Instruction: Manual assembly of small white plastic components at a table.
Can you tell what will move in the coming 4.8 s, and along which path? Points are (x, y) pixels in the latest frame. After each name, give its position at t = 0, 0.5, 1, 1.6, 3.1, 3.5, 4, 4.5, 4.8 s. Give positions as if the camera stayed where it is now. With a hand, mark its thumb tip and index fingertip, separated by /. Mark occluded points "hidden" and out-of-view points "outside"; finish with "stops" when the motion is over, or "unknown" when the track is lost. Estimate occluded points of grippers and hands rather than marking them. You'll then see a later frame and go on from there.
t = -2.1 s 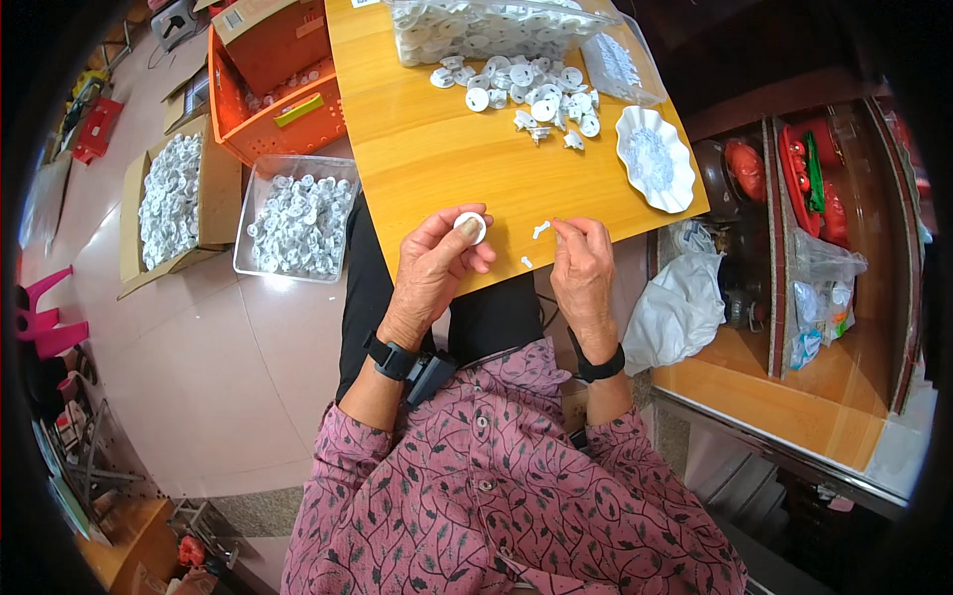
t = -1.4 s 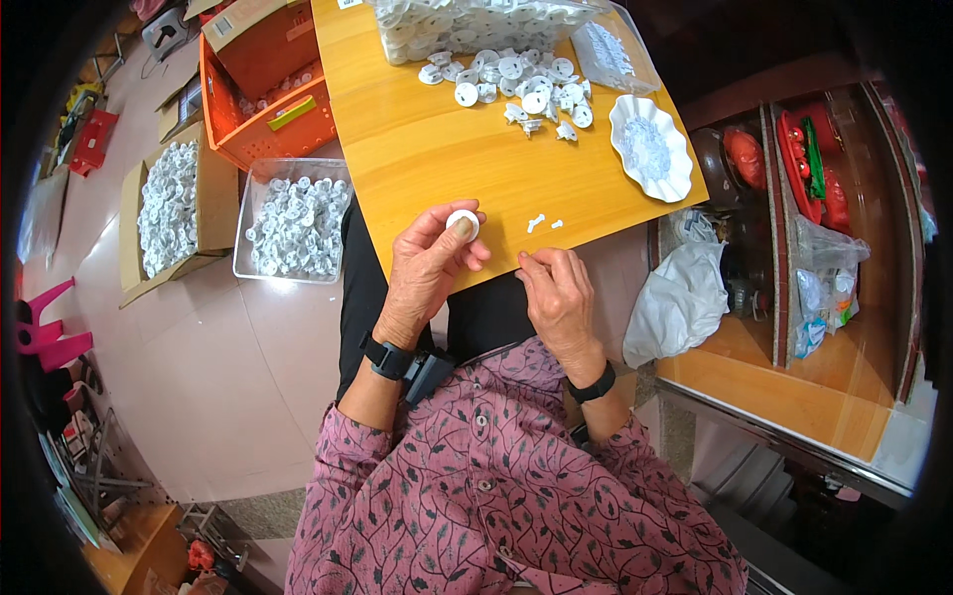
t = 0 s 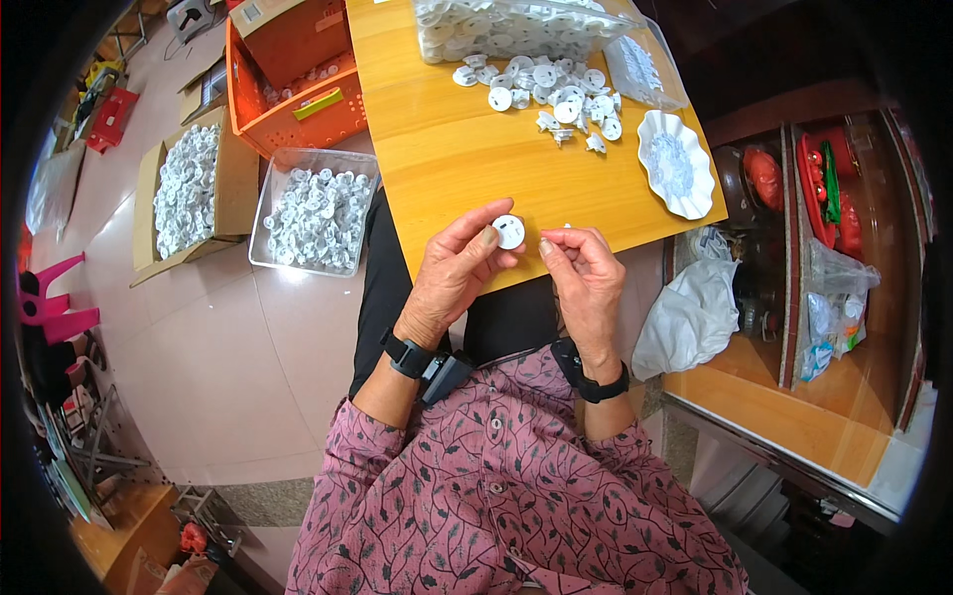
left hand: (491, 231)/(507, 205) (492, 234)/(507, 208) (500, 242)/(511, 213) (507, 248)/(512, 214) (504, 244)/(509, 214) (505, 246)/(509, 218) (504, 246)/(510, 216) (510, 250)/(514, 222) (515, 256)/(519, 229)

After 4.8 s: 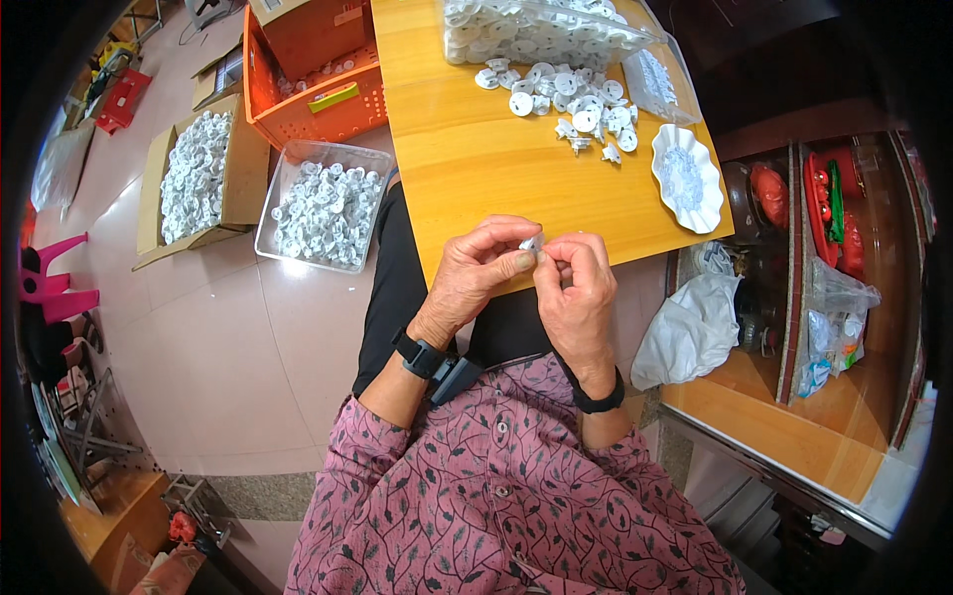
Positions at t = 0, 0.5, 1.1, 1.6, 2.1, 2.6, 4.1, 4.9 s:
left hand: (529, 259)/(535, 234) (517, 246)/(526, 221) (520, 248)/(529, 225) (518, 246)/(529, 225) (520, 244)/(529, 223) (518, 243)/(529, 224) (514, 238)/(529, 220) (504, 246)/(521, 223)
right hand: (546, 256)/(555, 249) (542, 256)/(549, 249) (544, 255)/(552, 251) (540, 257)/(550, 252) (540, 257)/(550, 253) (539, 255)/(550, 253) (535, 255)/(543, 260) (524, 258)/(534, 260)

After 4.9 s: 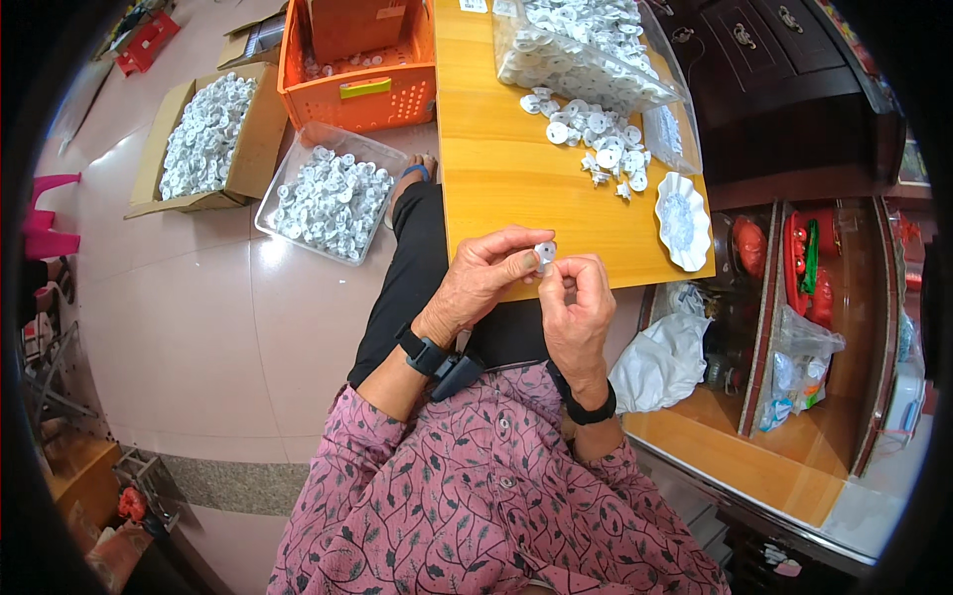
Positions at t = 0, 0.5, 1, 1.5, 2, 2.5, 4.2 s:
white plastic disc: (600, 178) (600, 178) (600, 178) (600, 178) (600, 178) hidden (530, 246)
left hand: (534, 255)/(550, 237) (530, 254)/(544, 236) (520, 249)/(534, 232) (328, 175)/(332, 165) (485, 210)/(485, 204) (533, 249)/(535, 245) (533, 249)/(535, 228)
right hand: (549, 268)/(559, 271) (549, 264)/(549, 267) (544, 259)/(544, 260) (598, 268)/(602, 262) (594, 273)/(598, 264) (600, 218)/(608, 179) (605, 295)/(609, 271)

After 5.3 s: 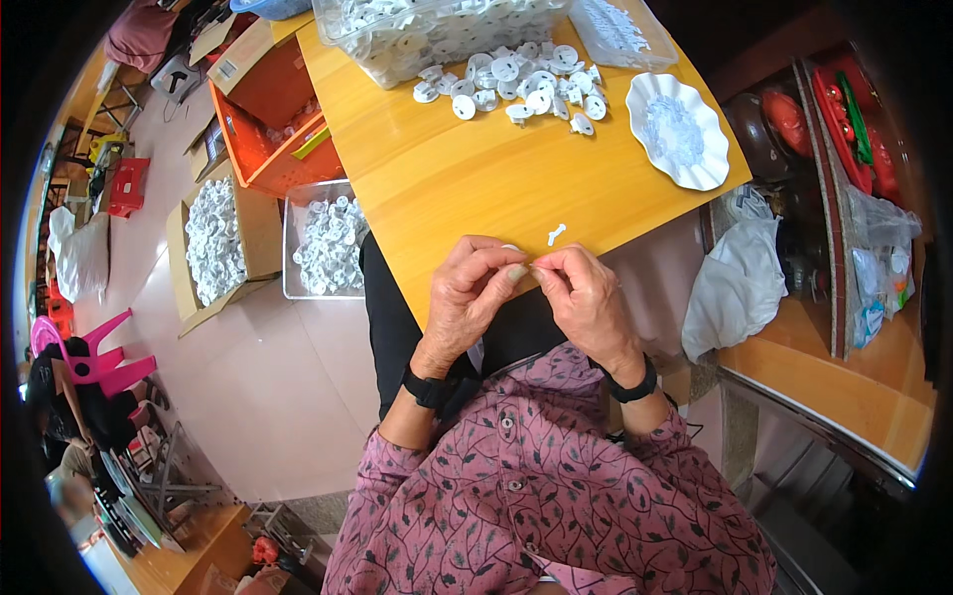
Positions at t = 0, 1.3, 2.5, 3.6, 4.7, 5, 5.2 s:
left hand: (516, 271)/(520, 260) (501, 267)/(508, 240) (509, 281)/(502, 236) (512, 289)/(510, 249) stops
right hand: (542, 269)/(553, 263) (531, 258)/(534, 260) (525, 265)/(535, 260) (524, 276)/(531, 271) (521, 275)/(526, 271) (522, 266)/(524, 269) (519, 265)/(524, 268)

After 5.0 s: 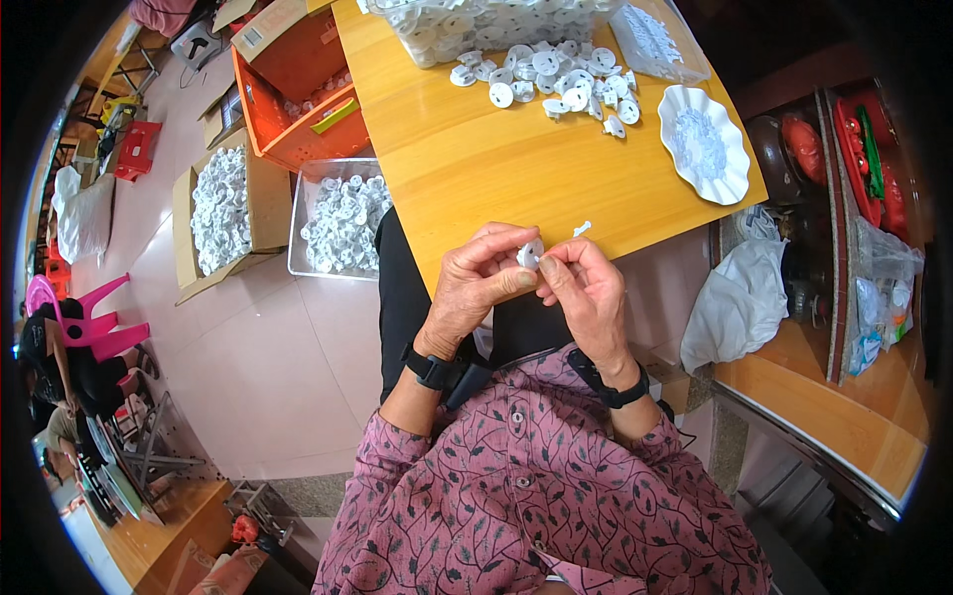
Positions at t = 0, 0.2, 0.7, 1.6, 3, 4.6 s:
white plastic disc: (530, 254) (529, 257) (390, 215) hidden hidden hidden
white plastic disc: (614, 128) (614, 128) (614, 128) (591, 195) (532, 244) (515, 241)
small white plastic pin: (585, 226) (585, 226) (585, 226) (585, 226) (600, 239) (550, 255)
left hand: (532, 276)/(531, 235) (533, 278)/(533, 238) (389, 226)/(382, 199) (497, 244)/(497, 222) (533, 257)/(532, 223) (503, 244)/(513, 214)
right hand: (548, 259)/(548, 263) (544, 258)/(547, 262) (593, 204)/(597, 175) (596, 191)/(601, 182) (620, 270)/(614, 230) (559, 259)/(560, 240)

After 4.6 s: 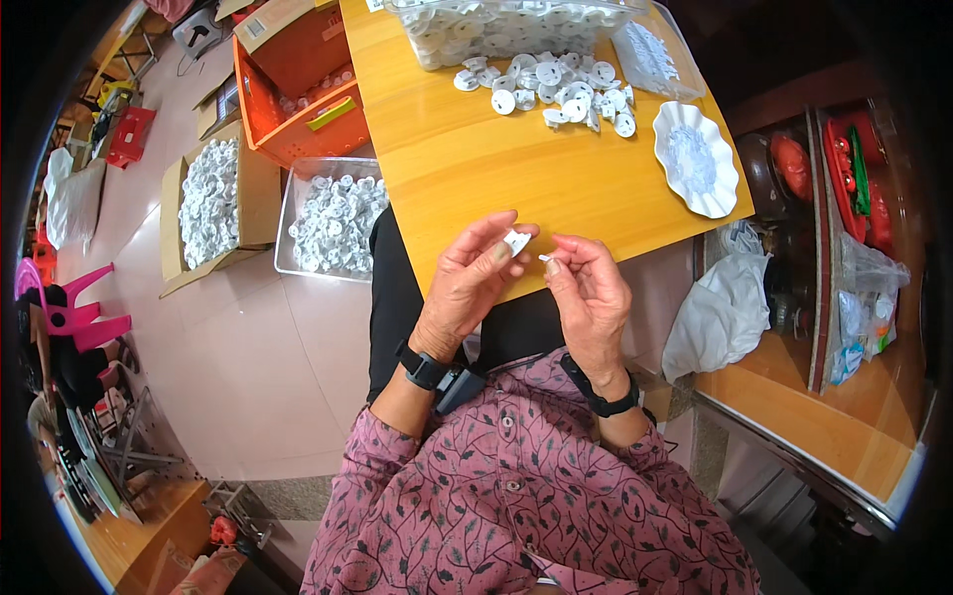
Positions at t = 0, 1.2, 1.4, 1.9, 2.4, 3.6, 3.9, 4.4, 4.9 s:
white plastic disc: (515, 242) (511, 243) (512, 244) (514, 244) (517, 244) (519, 243) (519, 246) (520, 239) (453, 225)
small white plastic pin: (546, 259) (523, 250) (523, 250) (523, 249) (525, 250) (526, 248) (524, 250) hidden hidden
left hand: (500, 246)/(511, 217) (488, 244)/(506, 224) (489, 244)/(507, 225) (494, 247)/(508, 227) (496, 249)/(510, 227) (500, 247)/(511, 226) (502, 249)/(513, 228) (502, 242)/(512, 222) (432, 228)/(438, 207)
right hand: (554, 263)/(556, 245) (539, 254)/(543, 229) (537, 253)/(542, 228) (537, 253)/(541, 231) (537, 254)/(542, 231) (535, 256)/(544, 251) (532, 256)/(540, 253) (542, 260)/(539, 245) (585, 208)/(584, 182)

